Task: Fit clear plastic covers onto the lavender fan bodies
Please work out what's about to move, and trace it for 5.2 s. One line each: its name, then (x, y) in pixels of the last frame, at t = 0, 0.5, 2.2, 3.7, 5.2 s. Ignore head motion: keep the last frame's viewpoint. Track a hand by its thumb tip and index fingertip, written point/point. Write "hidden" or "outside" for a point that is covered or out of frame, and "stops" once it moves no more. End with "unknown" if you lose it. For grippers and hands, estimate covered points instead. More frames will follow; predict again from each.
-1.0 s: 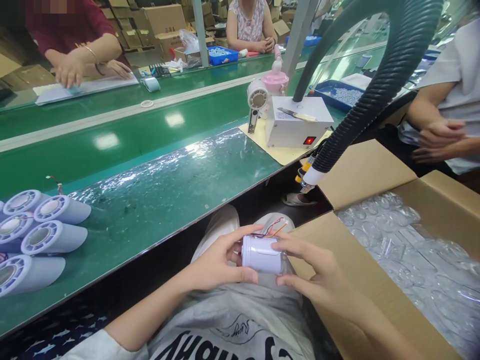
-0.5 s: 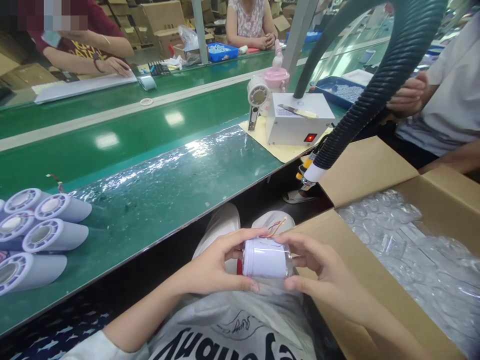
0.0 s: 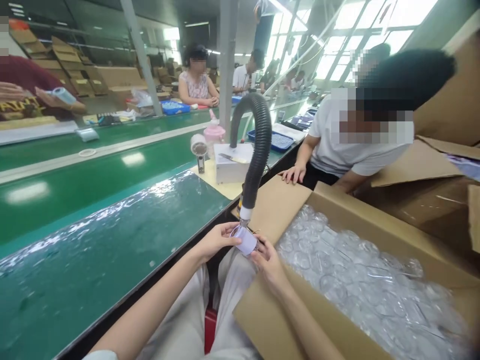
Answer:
lavender fan body: (245, 240) (229, 265) (219, 320) (227, 335) hidden
clear plastic cover: (251, 244) (239, 268) (234, 319) (243, 337) hidden
left hand: (244, 243)/(246, 226) (226, 287)/(230, 242) outside/(214, 295) outside/(224, 300) unknown
right hand: (251, 249)/(253, 237) (241, 283)/(242, 258) unknown

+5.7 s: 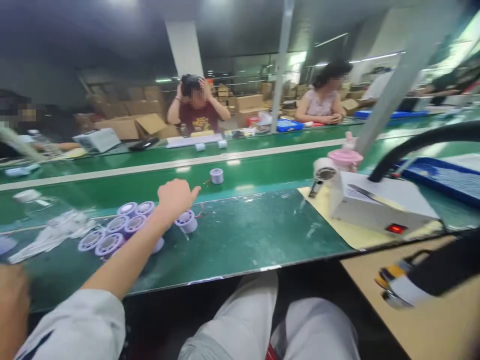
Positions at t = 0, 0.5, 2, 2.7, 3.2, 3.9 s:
lavender fan body: (186, 221) (255, 295) outside (367, 313) outside (366, 355)
clear plastic cover: hidden (338, 354) outside (385, 330) outside outside
left hand: (203, 189)/(187, 192) (260, 279)/(262, 282) outside/(342, 342) (364, 333)/(364, 288) outside outside/(367, 313)

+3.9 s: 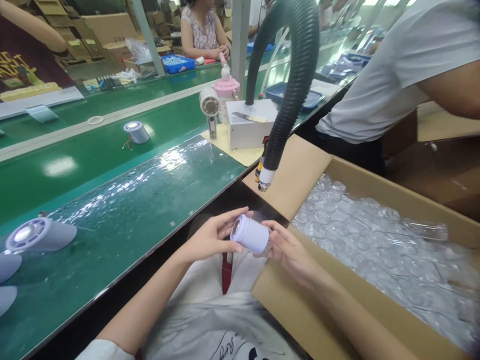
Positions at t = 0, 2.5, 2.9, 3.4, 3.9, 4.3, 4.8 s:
lavender fan body: (250, 234) (227, 259) (233, 264) (241, 261) (243, 266) (245, 270) (261, 203)
clear plastic cover: hidden hidden (253, 249) (259, 262) (258, 268) (259, 271) (267, 208)
left hand: (246, 254)/(250, 208) (230, 236)/(237, 246) (243, 257)/(247, 256) (247, 287)/(251, 241) (244, 293)/(247, 241) (244, 301)/(248, 240) (263, 198)/(264, 189)

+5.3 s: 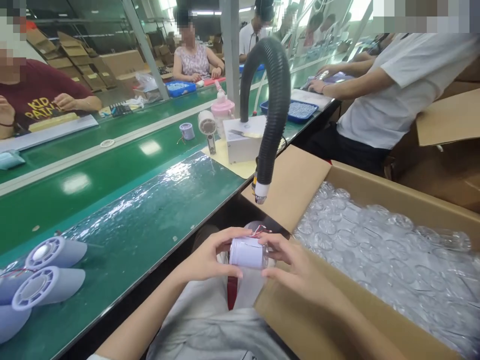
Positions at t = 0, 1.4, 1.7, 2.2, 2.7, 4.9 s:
lavender fan body: (246, 253) (244, 285) (246, 292) (246, 291) (259, 256) (142, 154)
clear plastic cover: (258, 255) (259, 286) (260, 294) (256, 293) (270, 258) (145, 156)
left hand: (245, 279)/(252, 233) (240, 319)/(246, 262) (240, 325)/(246, 260) (241, 310)/(247, 260) (247, 266)/(251, 226) (162, 142)/(143, 145)
right hand: (260, 270)/(258, 244) (267, 268)/(250, 299) (261, 313)/(247, 277) (257, 312)/(244, 271) (294, 291)/(296, 235) unknown

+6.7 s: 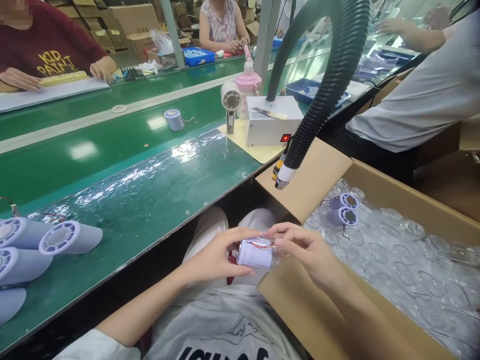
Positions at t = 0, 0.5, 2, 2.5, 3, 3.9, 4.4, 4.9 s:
lavender fan body: (255, 253) (257, 256) (260, 241) (253, 239) (245, 249) (254, 253) (256, 254) (259, 263)
clear plastic cover: hidden hidden hidden hidden hidden (270, 255) (271, 258) (274, 265)
left hand: (259, 280)/(265, 236) (257, 284)/(262, 232) (265, 245)/(264, 228) (260, 229)/(264, 232) (252, 225)/(254, 235) (256, 282)/(268, 239) (256, 285)/(263, 230) (255, 299)/(269, 240)
right hand: (274, 238)/(279, 257) (272, 274)/(266, 246) unknown

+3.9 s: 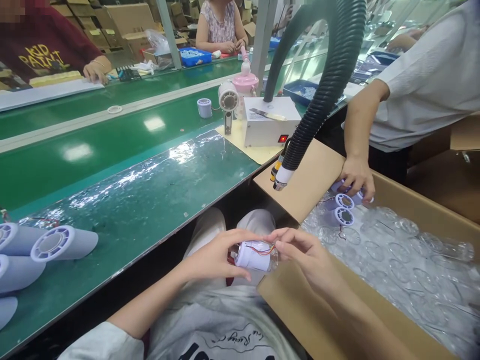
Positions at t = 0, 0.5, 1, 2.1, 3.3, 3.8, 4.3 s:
lavender fan body: (253, 255) (255, 256) (259, 264) (259, 261) hidden (131, 133) (131, 133)
clear plastic cover: (270, 257) (270, 259) (273, 267) (273, 264) hidden (133, 137) (133, 137)
lavender fan body: (65, 243) (65, 243) (65, 243) (65, 243) (65, 243) (65, 243) (197, 255)
left hand: (257, 284)/(267, 241) (257, 288)/(263, 232) (255, 302)/(268, 242) (261, 289)/(265, 240) unknown
right hand: (275, 241)/(282, 258) (271, 275)/(266, 247) (279, 265)/(270, 250) (279, 264)/(272, 253) (360, 232)/(363, 229) unknown

